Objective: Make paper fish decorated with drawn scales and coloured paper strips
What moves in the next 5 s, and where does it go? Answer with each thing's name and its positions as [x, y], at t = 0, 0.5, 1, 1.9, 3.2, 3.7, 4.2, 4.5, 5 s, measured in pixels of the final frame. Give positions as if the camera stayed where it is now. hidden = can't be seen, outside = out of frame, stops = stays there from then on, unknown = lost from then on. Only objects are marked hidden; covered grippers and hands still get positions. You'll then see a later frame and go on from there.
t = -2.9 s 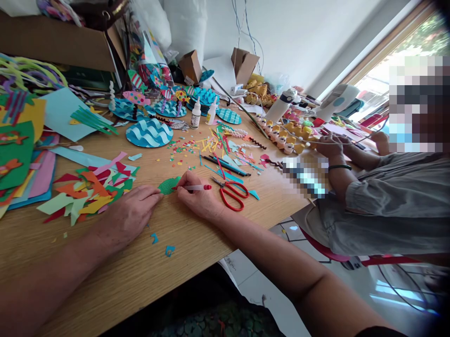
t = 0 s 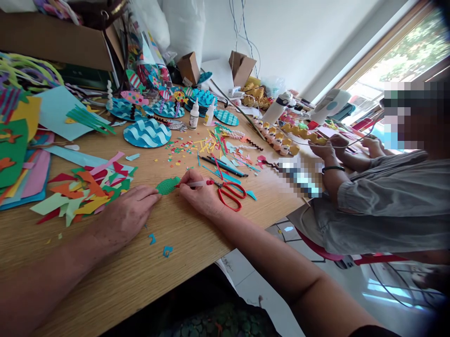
red marker pen with translucent barrel: [194, 184] [195, 184] [200, 177] [197, 183] stops

